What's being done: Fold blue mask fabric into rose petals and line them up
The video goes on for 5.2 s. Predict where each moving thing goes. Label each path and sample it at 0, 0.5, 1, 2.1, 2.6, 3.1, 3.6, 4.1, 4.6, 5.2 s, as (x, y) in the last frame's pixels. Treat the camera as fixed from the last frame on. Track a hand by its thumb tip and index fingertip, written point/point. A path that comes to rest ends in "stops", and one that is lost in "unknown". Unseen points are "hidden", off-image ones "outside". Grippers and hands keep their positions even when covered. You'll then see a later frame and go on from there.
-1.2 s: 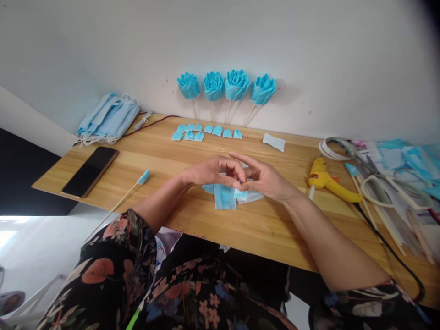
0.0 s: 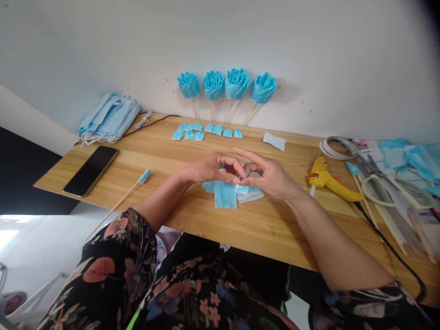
small folded blue mask fabric petal: hidden hidden (245, 171) (248, 165) (256, 157) (254, 157) (244, 166) (248, 160) (246, 156) (245, 161)
left hand: (244, 186)/(244, 181) (245, 188)/(242, 182) (242, 178)/(241, 176) (245, 164)/(240, 168) (148, 233)/(147, 247) (148, 265)/(160, 260) (207, 206)/(199, 216) (247, 163)/(238, 168) (246, 163)/(236, 166) (243, 166)/(236, 170)
right hand: (236, 182)/(230, 149) (237, 182)/(230, 152) (240, 175)/(234, 148) (241, 168)/(240, 143) (258, 148)/(255, 139) (255, 149)/(252, 142) (246, 157)/(241, 148) (254, 150)/(247, 145) (243, 158)/(249, 167) (249, 153)/(244, 152)

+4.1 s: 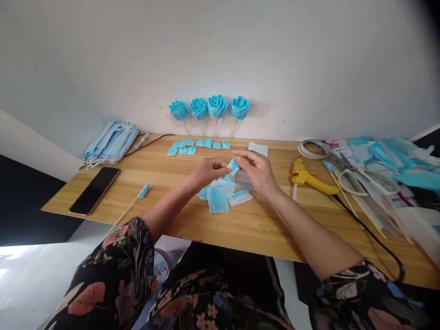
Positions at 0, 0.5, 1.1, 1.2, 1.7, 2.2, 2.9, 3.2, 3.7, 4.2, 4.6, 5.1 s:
right hand: (236, 158)/(231, 154) (228, 165)/(236, 173) (233, 161)/(230, 160) (232, 163)/(230, 163) (224, 172)/(231, 179) (227, 171)/(230, 178) (232, 161)/(235, 170) (239, 156)/(233, 166) (232, 161)/(235, 172) (229, 166)/(234, 172) (233, 162)/(233, 174) (233, 161)/(230, 167)

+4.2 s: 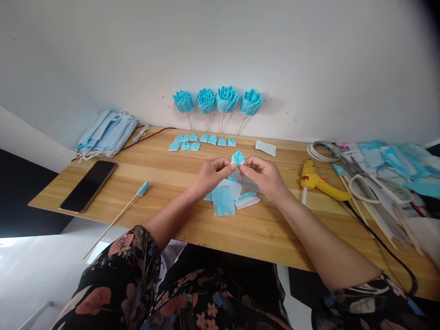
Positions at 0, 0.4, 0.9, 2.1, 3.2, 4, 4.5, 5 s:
small folded blue mask fabric petal: (238, 159) (234, 165) (237, 168) (240, 166) (238, 163) (234, 159) (234, 164) (232, 162)
left hand: (239, 164)/(230, 173) (238, 165)/(227, 171) (240, 170)/(229, 175) (238, 170)/(231, 178) (228, 153)/(232, 164) (235, 163)/(228, 167) (239, 166)/(230, 169) (235, 163)/(226, 169)
right hand: (238, 167)/(242, 173) (243, 162)/(242, 175) (243, 162)/(239, 167) (245, 161)/(244, 160) (243, 163)/(243, 163) (240, 164)/(238, 169) (237, 170)/(241, 175) (240, 165)/(238, 173)

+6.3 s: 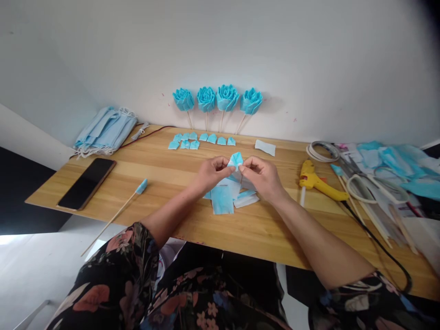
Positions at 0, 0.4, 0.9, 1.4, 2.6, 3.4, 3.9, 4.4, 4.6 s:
left hand: (238, 168)/(230, 171) (237, 167)/(230, 170) (240, 169)/(231, 174) (239, 170)/(234, 172) (231, 161)/(228, 167) stops
right hand: (239, 167)/(243, 173) (243, 160)/(239, 168) (243, 160)/(240, 168) (238, 165)/(243, 173) (239, 164)/(238, 170) (245, 159)/(240, 168) (242, 161)/(242, 166) (250, 153)/(241, 156) (250, 154)/(246, 163)

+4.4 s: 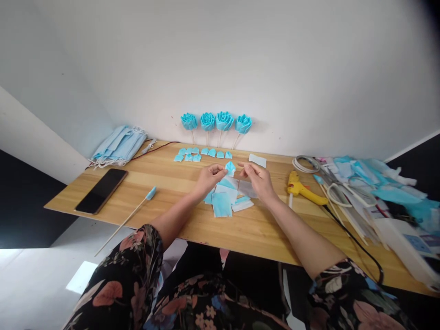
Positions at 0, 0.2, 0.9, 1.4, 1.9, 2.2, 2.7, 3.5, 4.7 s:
small folded blue mask fabric petal: (230, 169) (230, 169) (233, 170) (238, 180) (240, 176) (237, 180) (235, 169) (235, 172) (235, 174)
left hand: (230, 170)/(225, 173) (230, 169)/(225, 173) (233, 172)/(227, 175) (238, 181)/(231, 184) (238, 180)/(232, 183) (235, 181)/(231, 185) (235, 174)/(228, 180) (237, 178)/(229, 183) (238, 177)/(230, 182)
right hand: (244, 165)/(237, 167) (244, 165)/(241, 173) (253, 161)/(243, 171) (239, 172)/(238, 177) (244, 166)/(240, 173) (238, 171)/(237, 176) (249, 163)/(238, 171) (243, 167)/(240, 176) (241, 168)/(239, 178)

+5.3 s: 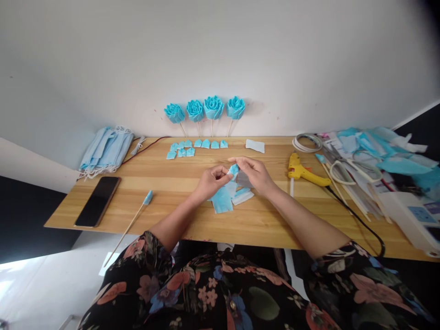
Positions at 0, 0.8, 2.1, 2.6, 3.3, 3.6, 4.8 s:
left hand: (235, 175)/(227, 179) (231, 168)/(225, 174) (229, 168)/(224, 171) (231, 170)/(225, 173) stops
right hand: (237, 161)/(231, 167) (231, 167)/(233, 174) (234, 167)/(236, 173) (229, 171)/(235, 174) (230, 174)/(234, 177) (230, 174)/(236, 177) (234, 167)/(235, 175)

